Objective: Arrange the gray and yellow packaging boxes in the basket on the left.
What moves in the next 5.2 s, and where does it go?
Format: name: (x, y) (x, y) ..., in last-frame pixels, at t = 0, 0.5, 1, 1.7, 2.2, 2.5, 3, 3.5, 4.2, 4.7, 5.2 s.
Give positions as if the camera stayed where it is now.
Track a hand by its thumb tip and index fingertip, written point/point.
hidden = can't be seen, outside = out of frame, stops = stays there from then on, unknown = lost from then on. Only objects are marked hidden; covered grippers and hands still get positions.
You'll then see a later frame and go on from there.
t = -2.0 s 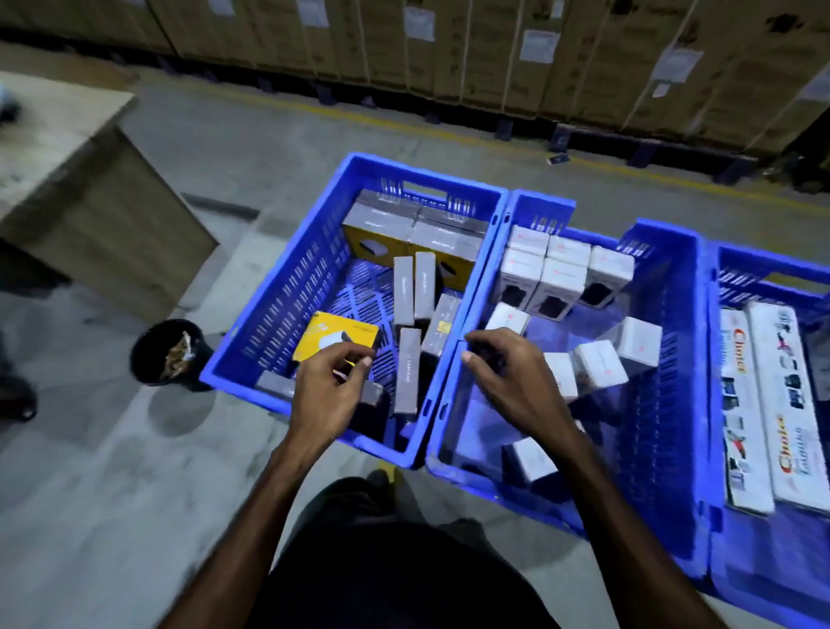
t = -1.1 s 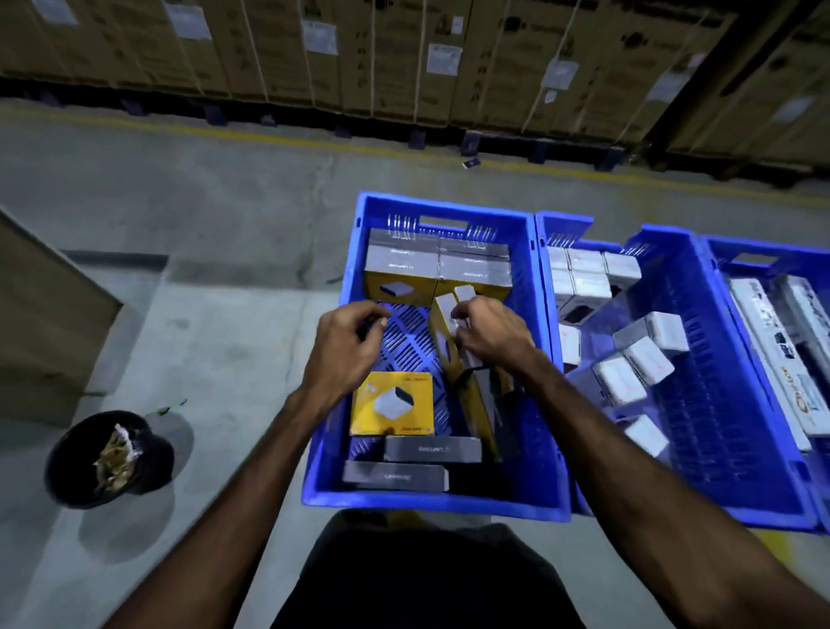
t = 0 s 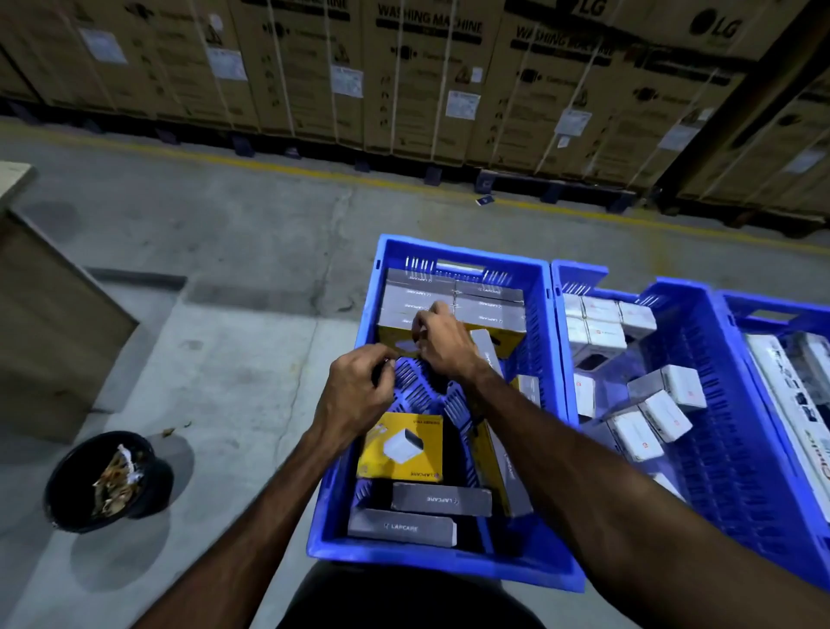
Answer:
gray and yellow box: (485, 350) (476, 362) (480, 364) (487, 323) (486, 328) (483, 330) (478, 337) (483, 341) (514, 336) stops
gray and yellow box: (525, 390) (525, 390) (525, 390) (525, 390) (525, 390) (525, 390) (525, 390) (525, 390) (541, 410) (505, 373) (500, 369)
left hand: (386, 362)/(392, 359) (391, 366)/(397, 362) (392, 364)/(396, 362) (394, 367)/(398, 365) (394, 367)/(398, 363) (393, 367)/(398, 363) (418, 380)/(419, 379) (418, 384)/(418, 382) (540, 450)/(537, 362) (475, 362)/(459, 358) (452, 359)/(443, 360)
right hand: (416, 342)/(419, 333) (480, 363)/(491, 341) (489, 360)/(508, 365) (508, 334)/(518, 305) (505, 334)/(513, 308) (495, 336)/(508, 312) (489, 347)/(502, 334) (491, 348)/(506, 341) (585, 422)/(565, 404) (552, 410)/(551, 382) (504, 386)/(508, 356)

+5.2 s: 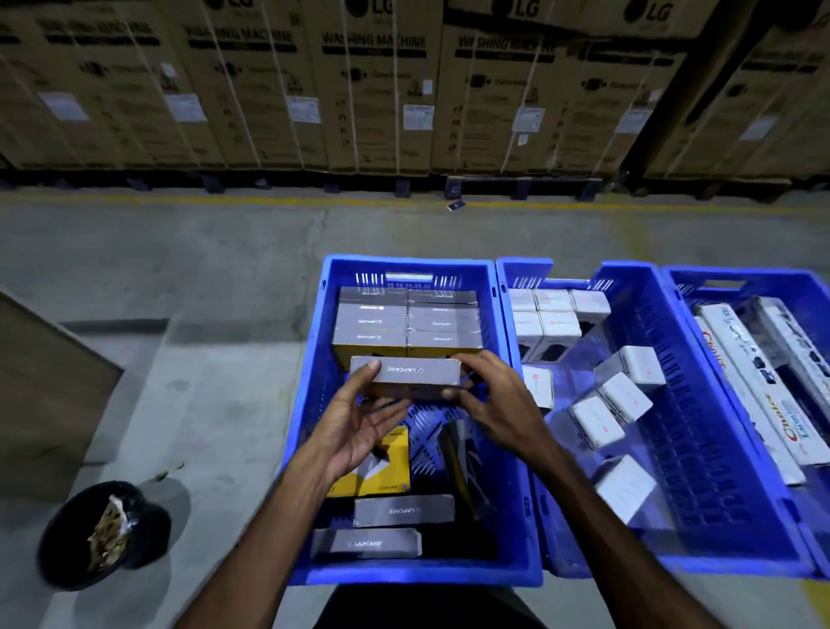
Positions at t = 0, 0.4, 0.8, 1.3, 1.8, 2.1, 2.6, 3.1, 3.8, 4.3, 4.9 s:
gray and yellow box: (407, 376) (426, 363) (447, 363) (458, 352) (467, 359) stops
gray and yellow box: (464, 467) (464, 467) (464, 467) (464, 467) (464, 467) (471, 478) (448, 397) (442, 362) (381, 342) (381, 350) (374, 361)
left hand: (386, 370)/(389, 371) (412, 378)/(394, 331) (410, 372)/(416, 347) (426, 371)/(418, 349) (420, 398)/(417, 369) (445, 444)/(475, 432) (423, 391)/(423, 379) (408, 351)/(436, 369) (384, 353)/(355, 327) (353, 363)/(358, 346) (356, 399)/(364, 375)
right hand: (445, 390)/(448, 359) (461, 372)/(463, 353) (489, 380)/(504, 343) (497, 392)/(510, 351) (496, 386)/(509, 351) (500, 389)/(509, 359) (491, 403)/(495, 375) (446, 398)/(461, 376) (480, 403)/(487, 381) (487, 406)/(488, 392) (491, 401)/(489, 395)

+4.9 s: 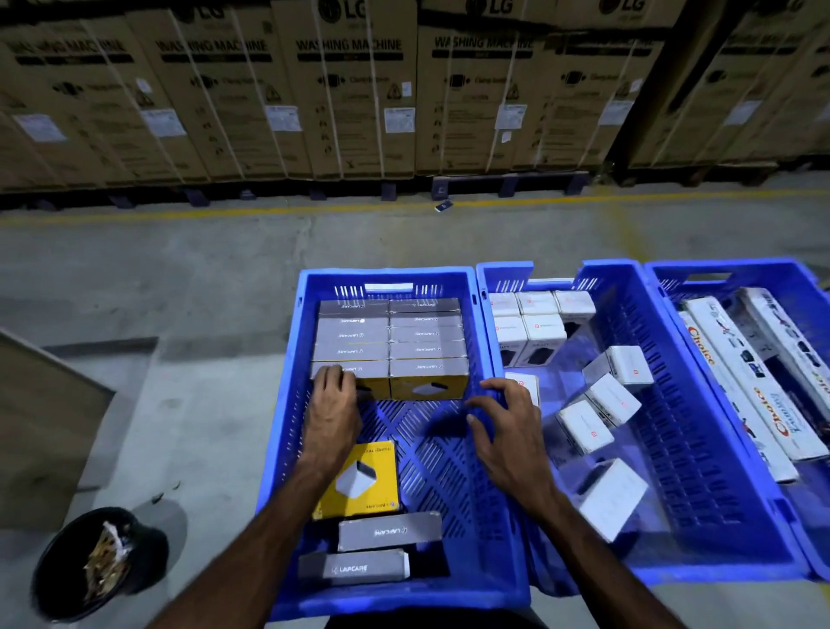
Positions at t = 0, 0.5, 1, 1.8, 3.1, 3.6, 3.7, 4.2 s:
gray and yellow box: (358, 480) (364, 481) (360, 491) (438, 396) (433, 406) stops
gray and yellow box: (390, 530) (390, 530) (390, 530) (390, 530) (400, 530) (395, 481) (400, 474) (397, 463)
left hand: (338, 417)/(346, 392) (358, 508)/(363, 442) (345, 479)/(363, 436) (422, 409)/(420, 381) (404, 538)/(398, 483) (393, 463)/(388, 454) (398, 446)/(384, 438) (372, 407)/(380, 412)
right hand: (473, 415)/(472, 407) (473, 415)/(473, 408) (472, 419)/(473, 411) (477, 408)/(476, 394) (480, 438)/(480, 423) (469, 440)/(466, 425) (455, 444)/(455, 420) (446, 435)/(440, 430)

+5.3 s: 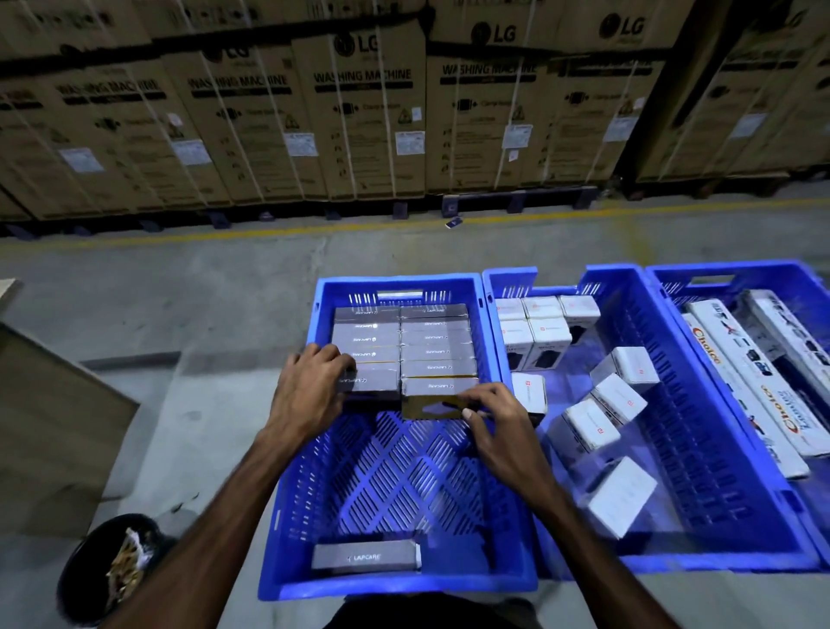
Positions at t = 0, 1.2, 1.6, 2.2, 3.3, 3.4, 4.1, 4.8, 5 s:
gray and yellow box: (367, 556) (367, 556) (370, 556) (391, 504) (428, 451) (431, 432) (411, 437) (370, 404) (370, 406)
left hand: (340, 393)/(350, 370) (406, 501)/(396, 474) (382, 563)/(379, 516) (376, 501)/(394, 468) (416, 432)/(423, 405) (410, 406)/(399, 390) (396, 463)/(402, 415) (377, 432)/(350, 394) (369, 426)/(352, 398)
right hand: (471, 407)/(461, 398) (478, 420)/(467, 416) (459, 432)/(453, 430) (433, 474)/(422, 449) (443, 421)/(438, 385) (447, 415)/(444, 377) (449, 453)/(450, 433) (463, 445)/(462, 441) (463, 445)/(463, 441)

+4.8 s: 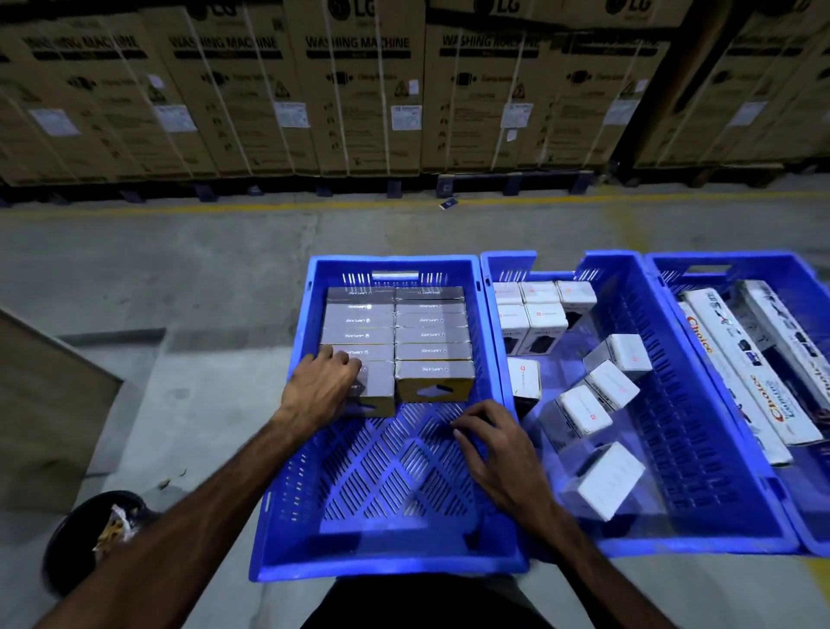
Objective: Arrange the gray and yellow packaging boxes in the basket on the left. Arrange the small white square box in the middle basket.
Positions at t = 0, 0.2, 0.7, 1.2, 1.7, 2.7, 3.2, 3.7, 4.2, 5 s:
small white box: (621, 354) (621, 354) (621, 354) (621, 354) (650, 354) (660, 326) (726, 321) (720, 327) (663, 316) (666, 309)
left hand: (370, 415)/(343, 376) (362, 409)/(345, 380) (417, 429)/(412, 416) (527, 429)/(523, 423) (531, 360)/(530, 354) (558, 358)/(541, 342) (658, 352)/(634, 311) (618, 360)/(600, 321) (518, 363)/(525, 338) (515, 364)/(518, 337)
right hand: (458, 429)/(458, 425) (458, 429)/(459, 426) (470, 422)/(468, 420) (596, 445)/(588, 444) (644, 373)/(630, 352) (645, 338)/(616, 292) (650, 276)/(680, 314) (659, 326)/(641, 301) (607, 331)/(608, 305) (586, 344)/(598, 310)

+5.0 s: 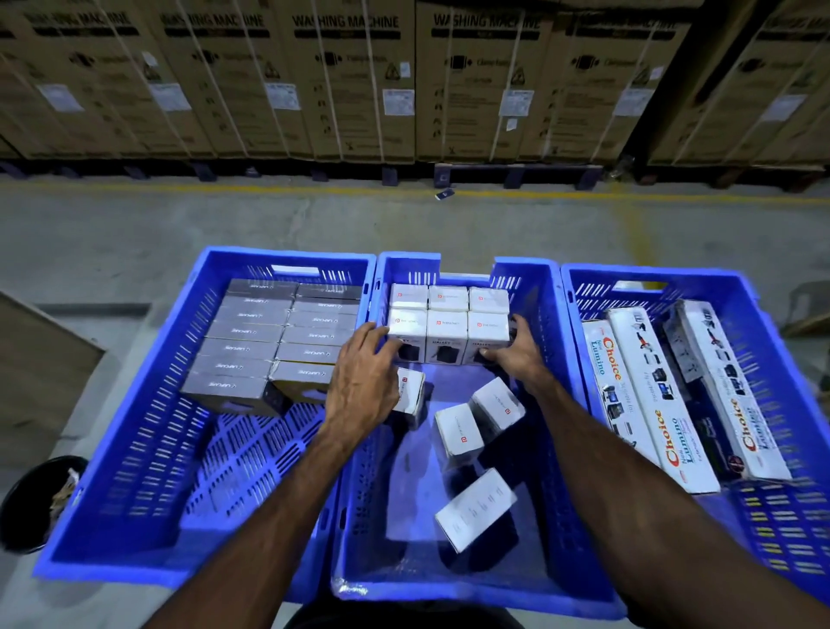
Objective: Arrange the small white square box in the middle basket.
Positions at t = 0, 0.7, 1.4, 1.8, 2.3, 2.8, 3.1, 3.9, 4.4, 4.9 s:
small white box: (407, 394) (407, 394) (408, 393) (435, 374) (426, 364) (416, 370) (424, 369) (399, 363) stops
left hand: (384, 376)/(392, 347) (379, 373)/(394, 343) (359, 362)/(380, 336) (373, 374)/(378, 354) (423, 400)/(411, 380) (408, 407)/(386, 357) (385, 406)/(382, 371) (382, 420)/(388, 410) (386, 423)/(392, 412) (391, 424)/(395, 414)
right hand: (483, 359)/(508, 322) (502, 364)/(509, 354) (405, 417)/(413, 354) (458, 346)/(456, 337) (458, 337)/(437, 324) (445, 355)/(443, 338) (441, 375)/(448, 341) (420, 374)/(427, 353) (450, 378)/(437, 362) (465, 442)/(449, 398)

